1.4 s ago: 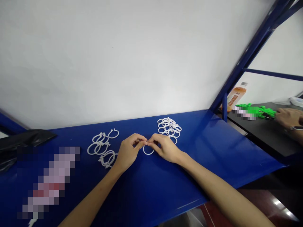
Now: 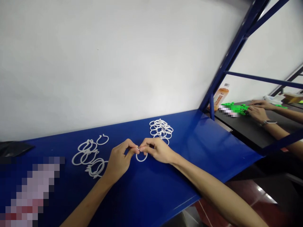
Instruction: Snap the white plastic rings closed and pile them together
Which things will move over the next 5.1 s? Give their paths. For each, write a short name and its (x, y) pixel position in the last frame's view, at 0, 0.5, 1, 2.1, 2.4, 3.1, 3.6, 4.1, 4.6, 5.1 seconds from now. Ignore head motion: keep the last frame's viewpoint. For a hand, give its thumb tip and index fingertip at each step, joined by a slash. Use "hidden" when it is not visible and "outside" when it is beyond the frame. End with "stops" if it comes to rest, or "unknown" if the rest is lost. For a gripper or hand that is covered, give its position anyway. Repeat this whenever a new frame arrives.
white plastic ring: (142, 155) (163, 129) (167, 128) hidden hidden hidden hidden hidden hidden hidden
white plastic ring: (103, 139) hidden hidden (139, 148) (144, 141) (140, 155) (164, 128) (166, 129) hidden hidden
white plastic ring: hidden hidden hidden hidden hidden (99, 165) (99, 165) (103, 147) (126, 149) (138, 153)
left hand: (137, 145)/(135, 151) (121, 138)/(117, 134) (122, 143)/(122, 144) (142, 151)/(140, 151) (138, 144)/(137, 138) (136, 146)/(137, 148) (102, 151)/(105, 147) (103, 141)/(101, 144) (128, 143)/(135, 142) (140, 147)/(140, 145)
right hand: (139, 149)/(140, 152) (160, 127)/(158, 128) (170, 125)/(166, 126) (143, 143)/(141, 144) (146, 140)/(143, 139) (140, 150)/(139, 153) (164, 125)/(165, 126) (169, 129)/(168, 130) (165, 129)/(164, 129) (141, 148)/(140, 147)

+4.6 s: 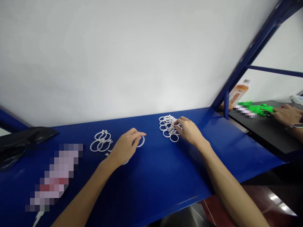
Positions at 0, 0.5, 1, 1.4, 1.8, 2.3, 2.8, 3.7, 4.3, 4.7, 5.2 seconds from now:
white plastic ring: (139, 141) (150, 146) (151, 151) (150, 150) (174, 125) hidden hidden hidden hidden hidden hidden
white plastic ring: (123, 158) (123, 158) (123, 158) (123, 158) (123, 158) (128, 154) (140, 144) (153, 143) (155, 141) (153, 145) (153, 152)
left hand: (140, 136)/(146, 135) (151, 140)/(151, 139) (150, 143)/(148, 146) (150, 142)/(148, 144) (128, 148)/(132, 142) (129, 147)/(127, 150) (142, 139)/(143, 140) (149, 142)/(147, 140) (148, 144)/(147, 140) (147, 140)/(148, 142) (143, 141)/(147, 146)
right hand: (175, 125)/(174, 125) (152, 141)/(151, 140) (152, 146)/(153, 149) (150, 146)/(150, 148) (173, 123)/(172, 122) (173, 125)/(172, 125) (159, 133)/(158, 131) (153, 141)/(150, 133) (155, 138)/(151, 131) (153, 141)/(150, 140) (152, 147)/(150, 150)

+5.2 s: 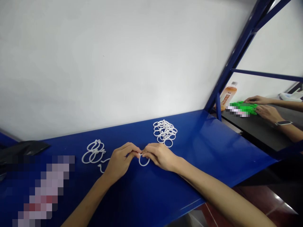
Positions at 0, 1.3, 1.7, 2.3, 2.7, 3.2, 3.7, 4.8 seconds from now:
white plastic ring: (144, 160) (167, 129) hidden hidden hidden hidden hidden hidden
white plastic ring: (105, 166) (134, 152) (139, 150) (143, 158) (144, 161) (143, 156) (142, 158) (167, 127)
white plastic ring: (96, 157) (96, 157) (96, 157) (96, 157) (96, 157) (96, 157) (96, 157) (130, 150)
white plastic ring: (92, 147) (92, 147) (92, 147) (92, 147) (92, 147) (92, 147) (92, 147) (110, 146)
left hand: (136, 149)/(140, 154) (140, 155)/(135, 144) (143, 154)/(140, 147) (137, 149)/(140, 152) (137, 151)/(141, 154) (138, 147)/(140, 151) (138, 148)/(141, 151) (132, 153)/(138, 146)
right hand: (144, 154)/(143, 158) (163, 125)/(163, 127) (145, 147)/(146, 146) (144, 153)/(143, 155) (143, 155)/(143, 160) (143, 151)/(143, 149) (144, 152)/(144, 155) (165, 123)/(167, 127)

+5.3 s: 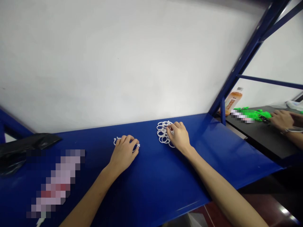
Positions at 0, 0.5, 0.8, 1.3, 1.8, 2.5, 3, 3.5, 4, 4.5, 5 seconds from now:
white plastic ring: (135, 146) (146, 149) (147, 147) (149, 158) (149, 154) (173, 129) hidden hidden hidden hidden hidden
white plastic ring: (118, 142) (119, 141) (119, 141) (119, 141) (119, 141) (119, 139) (145, 139) (152, 144) (152, 151) (151, 155) (174, 135)
left hand: (137, 145)/(138, 145) (149, 147)/(146, 148) (146, 143)/(144, 146) (151, 150)/(146, 151) (151, 146)/(147, 149) (116, 143)/(120, 141) (142, 146)/(147, 145) (145, 146)/(149, 139) (145, 146)/(147, 147) (143, 147)/(145, 151) (133, 145)/(132, 144)
right hand: (167, 127)/(168, 128) (147, 156)/(149, 154) (151, 147)/(149, 146) (150, 153)/(150, 157) (150, 150)/(149, 152) (171, 125)/(171, 124) (159, 134)/(158, 133) (155, 141)/(151, 138) (152, 147)/(152, 149) (151, 151)/(150, 153) (172, 135)/(168, 136)

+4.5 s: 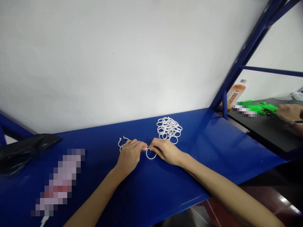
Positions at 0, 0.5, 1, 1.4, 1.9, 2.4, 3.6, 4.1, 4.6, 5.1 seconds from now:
white plastic ring: (151, 153) (174, 132) (177, 133) hidden hidden hidden hidden hidden hidden hidden
white plastic ring: (125, 149) (126, 148) (128, 147) (129, 147) (141, 148) (150, 156) (162, 128) hidden hidden hidden
white plastic ring: (124, 143) (124, 143) (124, 143) (124, 143) (124, 143) (124, 143) (131, 140) (133, 140) (139, 142) (150, 130)
left hand: (142, 144)/(145, 149) (132, 143)/(132, 141) (132, 146)/(135, 142) (128, 143)/(129, 137) (138, 143)/(137, 147) (147, 145)/(144, 147) (135, 138)/(128, 135) (137, 141)/(134, 135) (142, 156)/(141, 151) (151, 143)/(148, 134)
right hand: (150, 148)/(150, 151) (172, 132)/(168, 132) (177, 133)/(174, 134) (174, 129)/(172, 129) (149, 151)/(149, 147) (149, 150)/(149, 153) (160, 128)/(158, 129) (162, 129)/(159, 129) (195, 162)/(190, 159) (154, 141)/(153, 142)

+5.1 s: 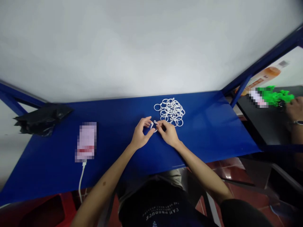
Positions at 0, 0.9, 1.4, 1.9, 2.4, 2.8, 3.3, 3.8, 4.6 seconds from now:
white plastic ring: (154, 127) (153, 133) (169, 118) hidden hidden hidden hidden hidden hidden
left hand: (153, 127)/(152, 118) (153, 127)/(153, 126) (146, 125)/(146, 120) stops
right hand: (156, 125)/(155, 124) (157, 131)/(153, 129) (166, 115)/(165, 116) (182, 107)/(182, 105) (166, 107)/(171, 95) (156, 116)/(162, 103) (156, 118)/(162, 104) (157, 118)/(164, 105) (164, 116)/(171, 106)

